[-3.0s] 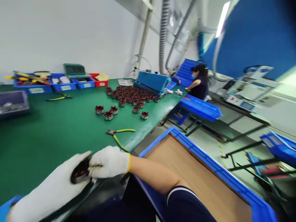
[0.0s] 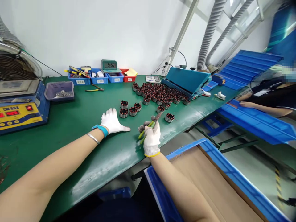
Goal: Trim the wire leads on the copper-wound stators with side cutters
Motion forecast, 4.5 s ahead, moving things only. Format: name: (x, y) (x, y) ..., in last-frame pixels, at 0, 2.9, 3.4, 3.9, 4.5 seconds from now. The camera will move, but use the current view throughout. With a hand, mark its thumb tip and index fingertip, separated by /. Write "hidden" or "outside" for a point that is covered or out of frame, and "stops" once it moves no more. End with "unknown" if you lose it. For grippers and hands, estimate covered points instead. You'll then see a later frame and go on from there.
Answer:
green-handled side cutters: (150, 126) hidden hidden hidden (134, 131)
pile of copper wire clippings: (3, 170) (3, 170) (3, 170) outside outside
right hand: (146, 127)/(152, 119) (106, 92)/(110, 86) (76, 127)/(78, 112) outside (24, 172)/(32, 144)

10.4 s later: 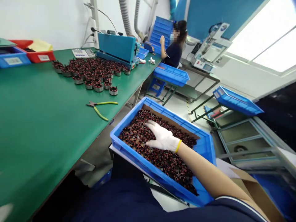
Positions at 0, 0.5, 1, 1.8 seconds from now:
right hand: (146, 143)/(145, 123) (140, 153)/(130, 143) (140, 151)/(126, 140) (137, 149)/(123, 139)

